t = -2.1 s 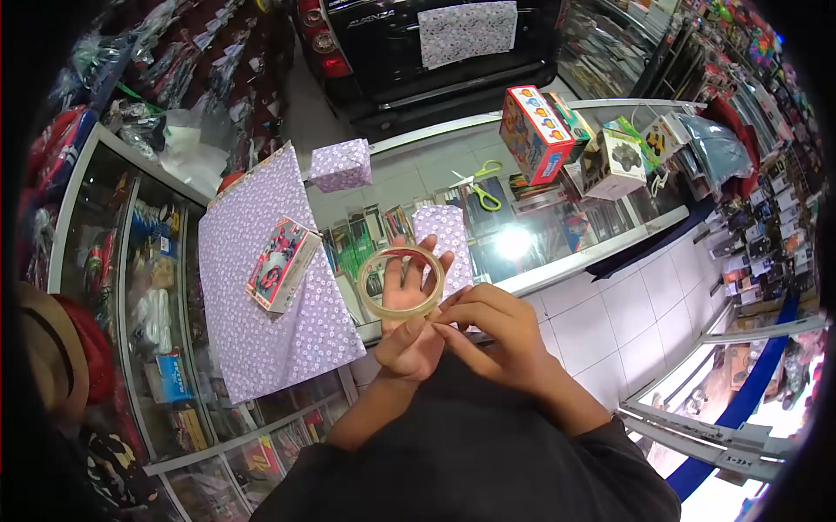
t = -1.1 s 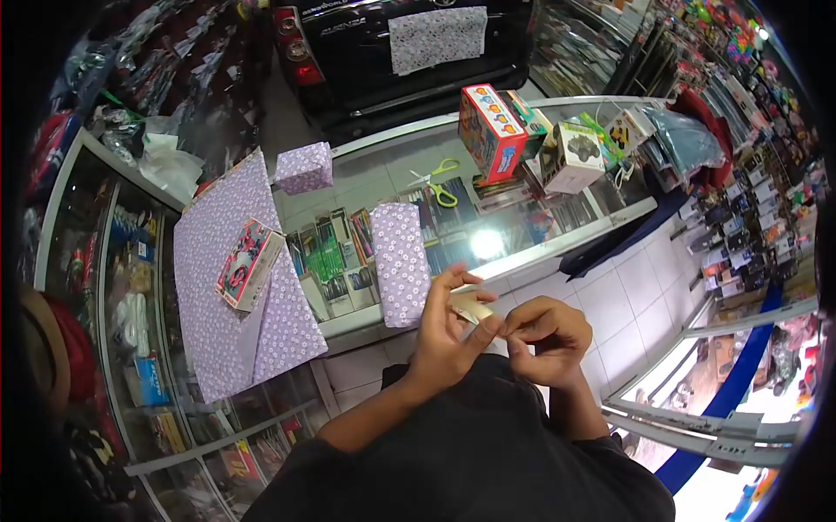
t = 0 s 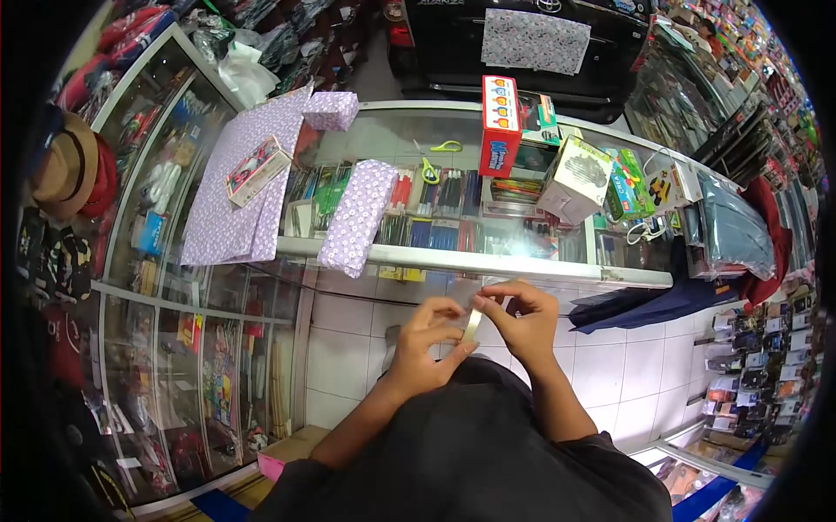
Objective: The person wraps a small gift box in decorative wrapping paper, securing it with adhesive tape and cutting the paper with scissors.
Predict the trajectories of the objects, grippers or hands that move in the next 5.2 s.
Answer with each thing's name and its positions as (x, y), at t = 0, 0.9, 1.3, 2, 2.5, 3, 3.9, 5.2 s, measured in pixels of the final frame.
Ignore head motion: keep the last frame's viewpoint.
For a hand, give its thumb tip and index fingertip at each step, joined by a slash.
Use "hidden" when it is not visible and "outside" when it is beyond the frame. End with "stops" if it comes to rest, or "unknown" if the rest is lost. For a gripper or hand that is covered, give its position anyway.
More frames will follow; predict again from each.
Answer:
roll of clear adhesive tape: (472, 326) (482, 317) (480, 311) (481, 301) (474, 302) (465, 303) (465, 303) hidden
long flat box wrapped in purple floral paper: (358, 217) (358, 217) (358, 217) (358, 217) (360, 209) (354, 214) (356, 183) (297, 106)
left hand: (473, 344)/(467, 338) (483, 303)/(490, 308) (483, 298)/(489, 303) (469, 301)/(470, 295) (370, 241)/(318, 204) (320, 239)/(318, 199) (251, 191)/(324, 181) (249, 102)/(228, 57)
right hand: (478, 302)/(482, 289) (493, 256)/(500, 245) (494, 253)/(504, 237) (485, 245)/(506, 231) (452, 240)/(461, 236) (372, 231)/(395, 210) (359, 171)/(420, 144) (273, 109)/(289, 34)

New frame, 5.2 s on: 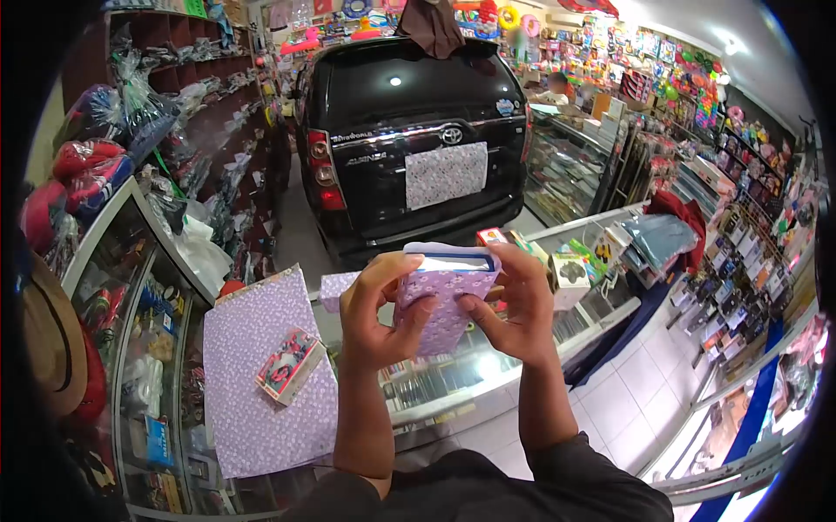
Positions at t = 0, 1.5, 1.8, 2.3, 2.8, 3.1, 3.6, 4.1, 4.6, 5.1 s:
long flat box wrapped in purple floral paper: (441, 298) (411, 215) (405, 221) (422, 225) (413, 229) (382, 226) (392, 222) (399, 222) (402, 224) (400, 228)
left hand: (436, 301)/(401, 257) (410, 214)/(378, 195) (408, 217)/(378, 200) (417, 210)/(396, 199) (397, 219)/(409, 200) (362, 222)/(369, 198) (374, 216)/(374, 203) (385, 226)/(385, 214) (392, 231)/(395, 219) (393, 223)/(387, 219)
right hand: (461, 304)/(489, 244) (432, 218)/(439, 187) (426, 224)/(434, 202) (442, 199)/(456, 194) (433, 205)/(461, 179) (400, 209)/(402, 192) (416, 212)/(409, 189) (423, 220)/(416, 207) (430, 218)/(425, 212) (442, 202)/(421, 216)

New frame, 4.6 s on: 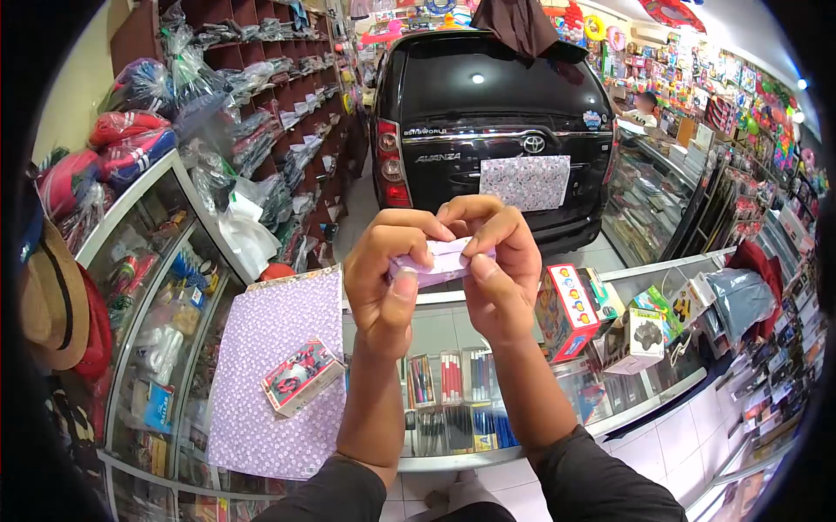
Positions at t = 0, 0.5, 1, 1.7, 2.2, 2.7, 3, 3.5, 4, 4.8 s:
long flat box wrapped in purple floral paper: (438, 261) (433, 267) (421, 253) (453, 298) (453, 301) (449, 296) (454, 263) (445, 261) (446, 255) (462, 253)
left hand: (411, 278)/(425, 254) (417, 263)/(415, 252) (409, 251)/(390, 207) (433, 263)/(429, 249) (425, 254)/(425, 252) (397, 231)/(399, 227) (405, 249)/(398, 228) (431, 247)/(393, 211) (415, 244)/(400, 208) (435, 246)/(426, 221)
right hand: (479, 262)/(473, 251) (501, 240)/(466, 256) (459, 255)/(473, 193) (459, 287)/(473, 223) (466, 293)/(450, 243) (466, 283)/(473, 225) (478, 253)/(518, 199) (475, 255)/(492, 212) (470, 258)/(491, 217) (502, 250)/(513, 232)

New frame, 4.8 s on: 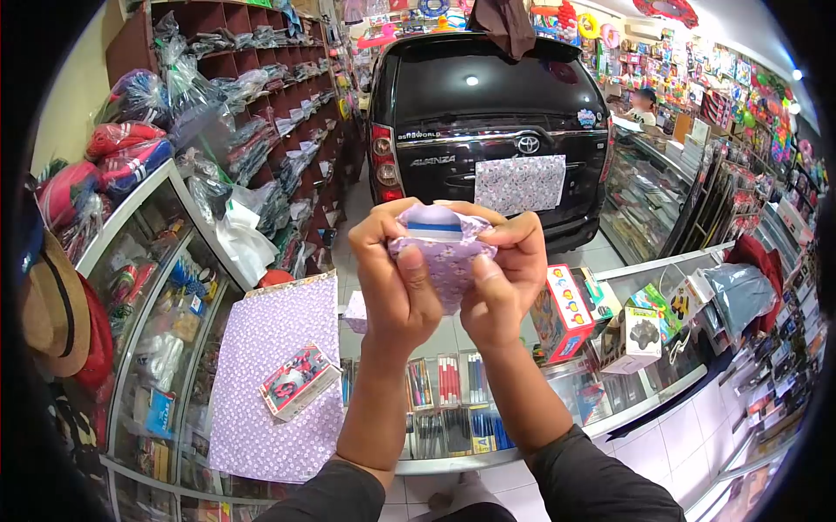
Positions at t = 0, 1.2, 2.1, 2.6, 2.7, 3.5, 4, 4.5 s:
long flat box wrapped in purple floral paper: (441, 257) (425, 264) (392, 261) (425, 261) (422, 262) (455, 259) (465, 257) (414, 261)
left hand: (413, 251)/(407, 226) (403, 251)/(384, 203) (370, 233)/(339, 233) (406, 244)/(373, 243) (399, 243)/(371, 243) (433, 246)/(408, 225) (423, 238)/(418, 217) (367, 237)/(392, 228)
right hand: (481, 253)/(493, 234) (458, 258)/(480, 203) (419, 249)/(426, 222) (453, 243)/(462, 235) (451, 248)/(463, 230) (490, 250)/(513, 197) (499, 246)/(530, 197) (456, 245)/(464, 196)

